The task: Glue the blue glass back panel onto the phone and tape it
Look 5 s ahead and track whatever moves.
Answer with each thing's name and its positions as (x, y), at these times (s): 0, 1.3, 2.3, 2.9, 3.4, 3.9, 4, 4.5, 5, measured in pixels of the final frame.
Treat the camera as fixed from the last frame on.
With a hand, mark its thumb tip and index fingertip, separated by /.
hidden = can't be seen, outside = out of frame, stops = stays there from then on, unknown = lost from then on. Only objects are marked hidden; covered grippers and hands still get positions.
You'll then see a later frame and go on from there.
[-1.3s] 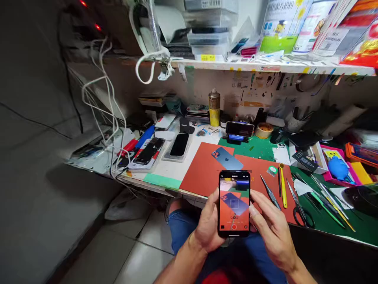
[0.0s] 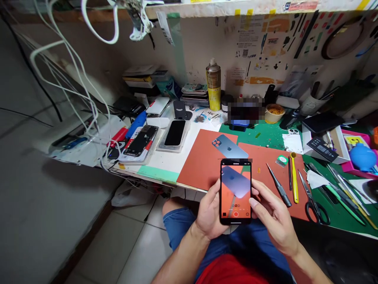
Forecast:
smartphone with exposed back: (236, 191) (247, 118) (240, 121) (240, 120) (239, 120) (240, 123) (240, 124) (239, 120) (237, 121)
left hand: (224, 179)/(246, 186) (231, 105)/(255, 106) (225, 109)/(253, 115) (224, 109)/(255, 114) (224, 109)/(253, 113) (227, 112)/(249, 111) (226, 113)/(246, 111) (223, 108)/(256, 118) (222, 109)/(256, 120)
right hand: (252, 199)/(245, 180) (248, 149)/(242, 138) (239, 153)/(232, 144) (241, 154)/(235, 148) (241, 154)/(236, 149) (238, 156)/(228, 147) (238, 156)/(228, 147) (244, 157)/(235, 151) (236, 166)/(230, 165)

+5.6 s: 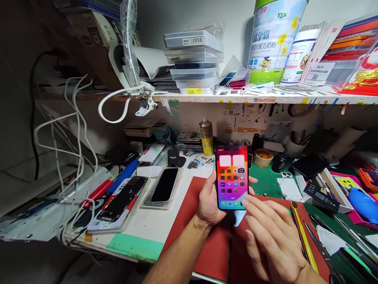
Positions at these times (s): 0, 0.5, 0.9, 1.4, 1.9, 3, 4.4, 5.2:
smartphone with exposed back: (232, 180) (238, 183) (238, 183) (239, 183) (238, 183) (237, 182) (246, 190) (243, 187)
left hand: (217, 168)/(247, 173) (223, 171)/(248, 175) (224, 171)/(254, 176) (224, 172)/(252, 176) (223, 172)/(250, 175) (223, 172)/(244, 170) (231, 178)/(242, 169) (228, 174)/(255, 178)
right hand: (253, 228)/(243, 224) (261, 206)/(256, 194) (263, 205)/(259, 191) (262, 205)/(257, 190) (260, 204)/(258, 190) (253, 195)/(253, 176) (262, 185)/(251, 185) (254, 195)/(250, 180)

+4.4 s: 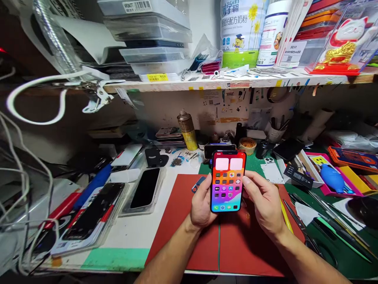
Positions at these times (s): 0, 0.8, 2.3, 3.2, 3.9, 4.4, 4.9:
smartphone with exposed back: (227, 182) (223, 180) (205, 178) stops
left hand: (212, 173)/(223, 162) (207, 169)/(235, 170) (184, 170)/(221, 169) (187, 171)/(219, 167) (186, 170)/(220, 167) (185, 169)/(224, 171) (188, 169)/(220, 167)
right hand: (241, 176)/(232, 177) (234, 187)/(230, 172) (219, 216)/(213, 210) (219, 213)/(210, 205) (221, 216)/(208, 210) (218, 225)/(209, 218) (217, 217)/(208, 207)

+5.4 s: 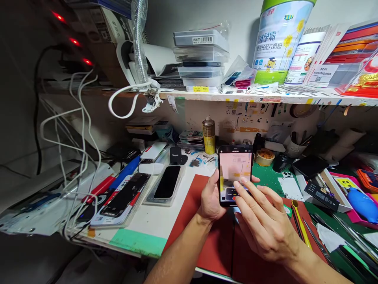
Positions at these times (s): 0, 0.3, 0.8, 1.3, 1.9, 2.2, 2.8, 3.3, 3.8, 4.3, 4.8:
smartphone with exposed back: (235, 178) (236, 178) (235, 178) (236, 179) (236, 178) (235, 177) (235, 178) (236, 178) (236, 178) (257, 218) (260, 238)
left hand: (219, 168)/(247, 170) (220, 168)/(243, 166) (220, 167)/(242, 166) (220, 168)/(238, 164) (220, 168)/(249, 173) (220, 167)/(247, 169) (220, 167)/(249, 170) (220, 167)/(249, 169) (221, 168)/(245, 170) (258, 234)/(250, 205) (261, 254)/(256, 225)
right hand: (242, 214)/(232, 200) (243, 209)/(239, 200) (246, 212)/(241, 204) (240, 209)/(235, 200) (244, 215)/(237, 205) (247, 215)/(240, 207) (251, 218)/(242, 211) (249, 217)/(238, 208) (251, 218)/(237, 206) (298, 239)/(287, 221) (293, 249)/(287, 242)

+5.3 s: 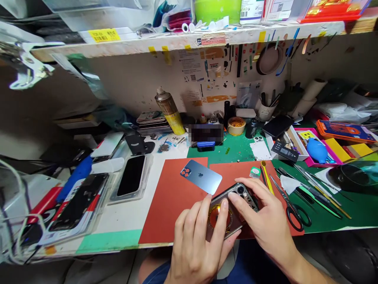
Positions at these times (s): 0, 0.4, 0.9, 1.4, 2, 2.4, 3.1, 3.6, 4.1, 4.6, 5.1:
smartphone with exposed back: (229, 213) (227, 213) (226, 215) (226, 216) (227, 217) (226, 218) (226, 220) stops
left hand: (229, 225)/(222, 205) (227, 226)/(222, 206) (227, 228)/(222, 207) (228, 232)/(222, 208) (229, 233)/(222, 210) (227, 232)/(221, 210) (227, 236)/(221, 212) stops
right hand: (234, 193)/(234, 183) (238, 197)/(230, 183) (240, 195)/(230, 185) (237, 200)/(230, 186) (233, 197)/(229, 189) (233, 197)/(229, 190) (239, 195)/(228, 188) (238, 196)/(228, 189) (239, 206)/(230, 191) (236, 205)/(231, 193) (238, 209)/(230, 191)

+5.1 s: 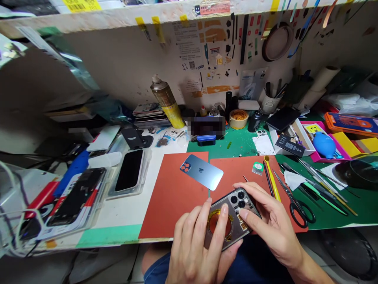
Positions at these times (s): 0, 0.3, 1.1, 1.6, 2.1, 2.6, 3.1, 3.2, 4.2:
left hand: (229, 235)/(223, 210) (228, 235)/(223, 211) (231, 237)/(223, 213) (232, 236)/(229, 212) (232, 238)/(233, 212) (230, 236)/(233, 212) (230, 235)/(233, 214) (230, 234)/(234, 214) (232, 231)/(237, 216)
right hand: (240, 206)/(232, 187) (242, 205)/(232, 188) (247, 198)/(234, 191) (245, 202)/(234, 187) (247, 207)/(233, 187) (246, 201)/(232, 188) stops

